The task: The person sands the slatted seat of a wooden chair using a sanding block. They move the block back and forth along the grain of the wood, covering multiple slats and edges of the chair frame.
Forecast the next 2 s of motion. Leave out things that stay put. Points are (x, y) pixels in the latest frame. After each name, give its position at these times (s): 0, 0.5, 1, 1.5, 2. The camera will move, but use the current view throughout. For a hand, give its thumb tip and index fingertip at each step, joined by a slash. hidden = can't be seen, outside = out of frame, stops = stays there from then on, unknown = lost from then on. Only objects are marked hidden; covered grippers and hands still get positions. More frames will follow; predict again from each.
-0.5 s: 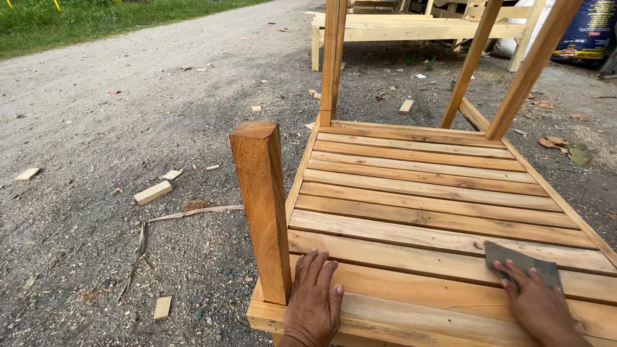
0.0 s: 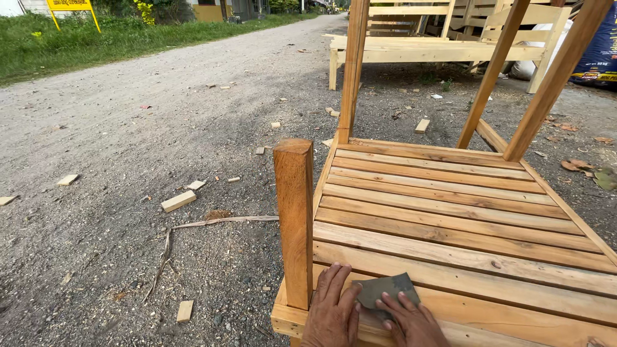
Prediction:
gray sanding block: (388, 292) (332, 262) (329, 260) (327, 271) (327, 263)
left hand: (356, 304)/(356, 286) (319, 285)/(307, 255) (290, 269)/(283, 242) (280, 266)/(285, 241) (287, 267)/(284, 242)
right hand: (382, 321)/(375, 298) (334, 259)/(317, 256) (323, 251)/(312, 245) (321, 256)/(316, 248) (319, 247)/(316, 233)

